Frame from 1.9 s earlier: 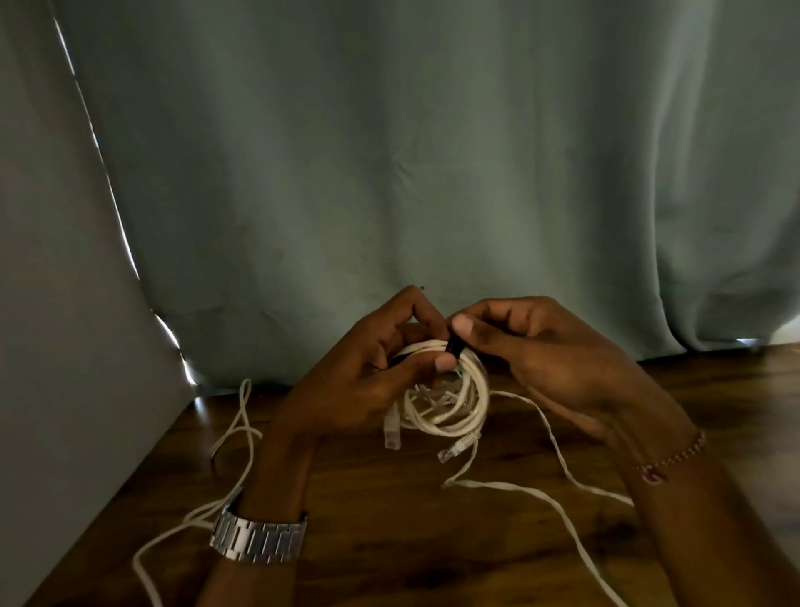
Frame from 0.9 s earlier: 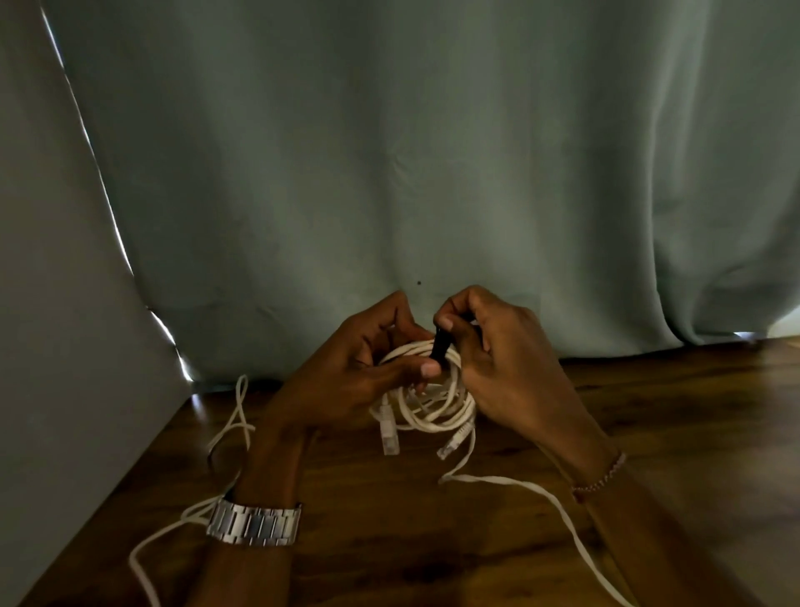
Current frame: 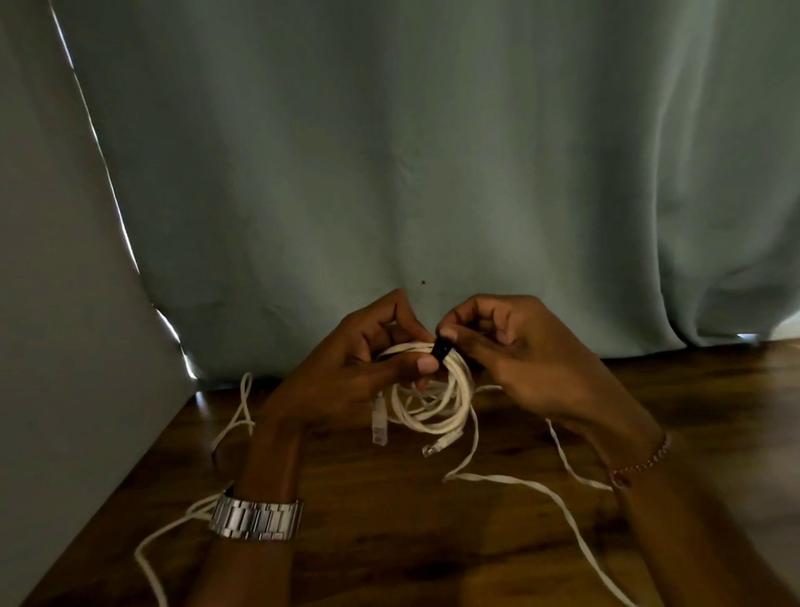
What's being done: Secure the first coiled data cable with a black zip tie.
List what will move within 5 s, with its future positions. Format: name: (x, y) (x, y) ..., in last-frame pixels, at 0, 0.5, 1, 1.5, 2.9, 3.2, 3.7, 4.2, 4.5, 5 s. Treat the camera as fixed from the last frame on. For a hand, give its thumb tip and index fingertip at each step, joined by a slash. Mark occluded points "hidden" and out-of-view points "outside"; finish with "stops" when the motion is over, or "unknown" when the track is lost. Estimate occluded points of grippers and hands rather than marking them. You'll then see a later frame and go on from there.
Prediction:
coiled white data cable: (426, 392) (425, 389) (418, 388) (412, 380) (467, 350) (511, 378) (557, 399) (633, 423) (711, 452) outside
black zip tie: (441, 348) (439, 345) (434, 343) (431, 341) (466, 319) (508, 350) (548, 374) (614, 401) (687, 410) (796, 450)
left hand: (437, 360)/(420, 343) (445, 356)/(425, 346) (432, 358)/(414, 349) (423, 350)/(419, 325) (445, 299)/(458, 341) (473, 333)/(508, 364) (512, 352)/(553, 396) (541, 366)/(603, 417) (620, 369)/(670, 421) (730, 419)/(741, 453)
right hand: (446, 329)/(436, 335) (446, 324)/(442, 324) (440, 318)/(433, 323) (443, 326)/(431, 324) (494, 328)/(463, 342) (540, 361)/(515, 378) (591, 352)/(543, 380) (662, 389)/(605, 412) (734, 410)/(671, 416) outside

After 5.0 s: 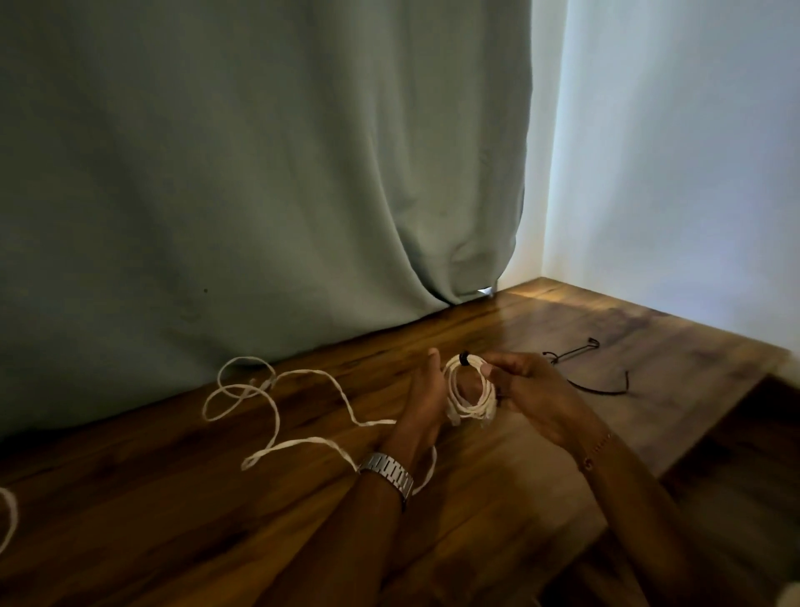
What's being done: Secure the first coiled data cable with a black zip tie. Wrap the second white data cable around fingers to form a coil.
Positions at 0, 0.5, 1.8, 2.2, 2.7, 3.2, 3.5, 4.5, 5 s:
coiled white data cable: (470, 387) (500, 403) (488, 408) (488, 408) (488, 408) (488, 408) (488, 408) hidden hidden
black zip tie: (464, 358) (479, 414) hidden hidden hidden hidden hidden hidden hidden
twisted white data cable: (319, 426) (319, 426) (246, 279) (199, 324) (323, 337) (280, 400) (265, 401) (243, 430) (240, 445)
left hand: (434, 349)/(451, 370) (451, 405)/(454, 388) (175, 348)/(173, 381) (161, 310)/(175, 342) (128, 342)/(130, 380) (126, 331)/(140, 364) (173, 355)/(174, 388) (143, 305)/(177, 316) (126, 311)/(148, 295)
right hand: (482, 368)/(467, 362) (500, 428)/(483, 403) (274, 269)/(265, 278) (174, 313)/(163, 297) (241, 220)/(260, 241) (160, 265)/(187, 285) (220, 235)/(228, 272) (197, 326)/(182, 317) (169, 407)/(168, 388)

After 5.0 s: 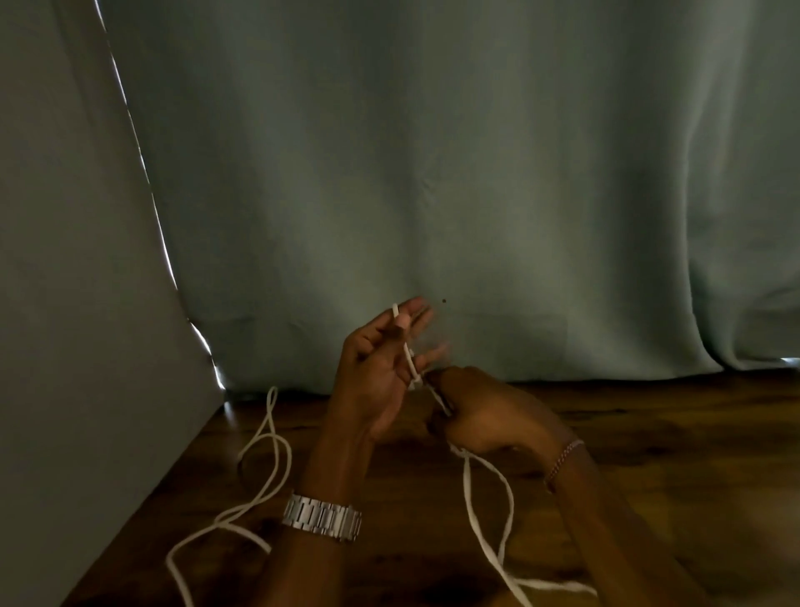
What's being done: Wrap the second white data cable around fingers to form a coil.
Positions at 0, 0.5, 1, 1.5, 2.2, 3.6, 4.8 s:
twisted white data cable: (469, 482) (532, 467) (528, 461) (487, 459) (480, 516) (425, 337) (432, 347)
left hand: (407, 319)/(421, 305) (413, 331)/(407, 299) (428, 328)/(456, 315) (436, 327)/(477, 321) (411, 313)/(395, 273) (375, 307)/(372, 334) (379, 304)/(377, 332)
right hand: (423, 424)/(421, 402) (453, 455)/(429, 415) (471, 304)/(467, 295) (469, 290)/(461, 277) (436, 411)/(430, 407) (457, 382)/(457, 331) (448, 372)/(427, 370)

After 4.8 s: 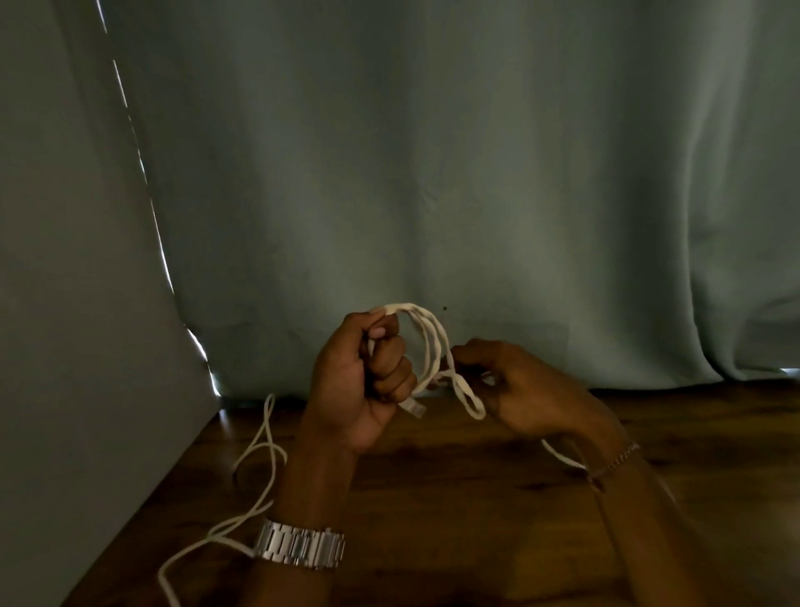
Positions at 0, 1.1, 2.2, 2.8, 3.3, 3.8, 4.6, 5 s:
twisted white data cable: (435, 357) (467, 318) (434, 370) (422, 376) (424, 357) (452, 372) (405, 379) (391, 364)
left hand: (381, 311)/(379, 341) (376, 327)/(383, 363) (357, 331)/(355, 348) (348, 332)/(345, 350) (369, 338)/(377, 368) (418, 358)/(402, 393) (400, 329)/(445, 332) (392, 315)/(413, 303)
right hand: (451, 381)/(429, 379) (507, 295)/(496, 250) (412, 544)/(392, 479) (377, 531)/(368, 523) (460, 378)/(441, 368) (458, 341)/(454, 338) (445, 354)/(426, 335) (428, 370)/(420, 385)

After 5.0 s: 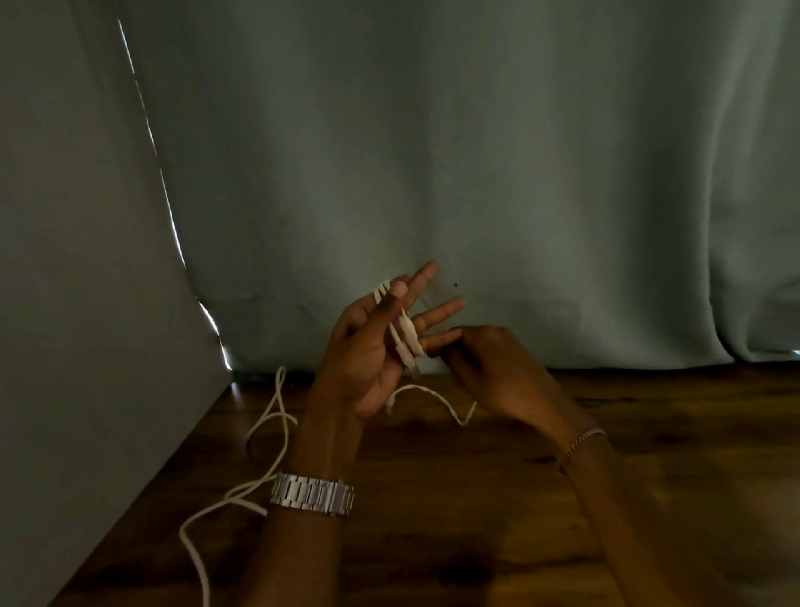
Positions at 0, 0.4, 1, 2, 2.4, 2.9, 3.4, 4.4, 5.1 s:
twisted white data cable: (404, 335) (402, 348) (440, 351) (417, 339) (400, 330) (413, 338) (435, 342) (414, 342) (420, 350)
left hand: (406, 285)/(426, 275) (404, 313)/(382, 270) (442, 313)/(460, 344) (445, 323)/(464, 275) (416, 304)/(410, 267) (432, 322)/(441, 282) (438, 302)/(484, 327) (431, 304)/(444, 276) (439, 346)/(442, 321)
right hand: (440, 342)/(432, 357) (446, 379)/(431, 390) (487, 288)/(485, 277) (448, 354)/(434, 350) (438, 386)/(420, 392) (462, 344)/(443, 347) (465, 307)/(457, 295) (448, 361)/(442, 376) (464, 361)/(443, 362)

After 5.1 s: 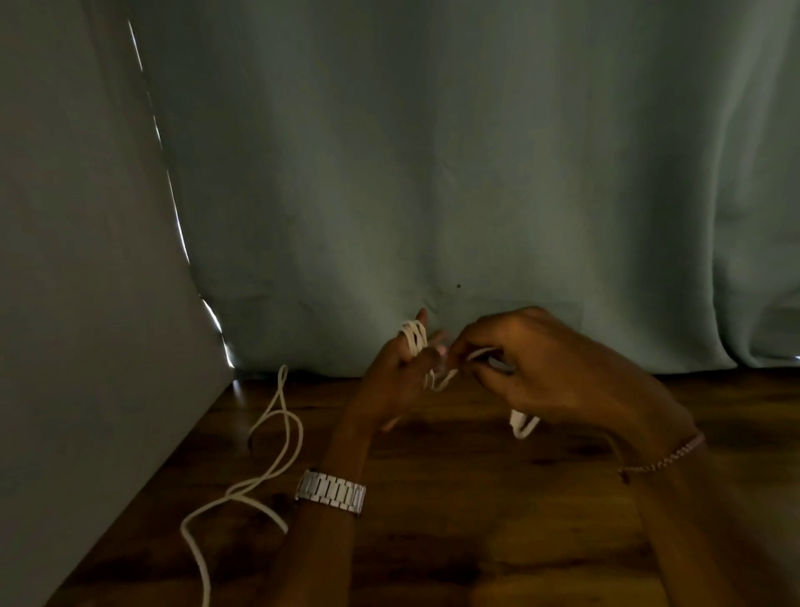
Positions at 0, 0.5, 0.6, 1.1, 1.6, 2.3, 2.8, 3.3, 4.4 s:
twisted white data cable: (422, 350) (449, 374) (451, 377) (438, 369) (421, 343) (418, 346) (457, 353) (465, 348) (474, 350)
left hand: (442, 347)/(445, 322) (461, 326)/(479, 331) (468, 339)/(485, 333) (474, 361)/(497, 379) (438, 315)/(453, 292) (429, 321)/(416, 296) (453, 319)/(490, 341) (486, 334)/(495, 363) (462, 305)/(480, 342)
right hand: (467, 361)/(446, 362) (480, 303)/(483, 291) (483, 303)/(486, 292) (480, 310)/(476, 306) (458, 372)/(440, 327) (445, 391)/(444, 404) (467, 300)/(447, 306) (475, 301)/(495, 295) (518, 285)/(489, 314)

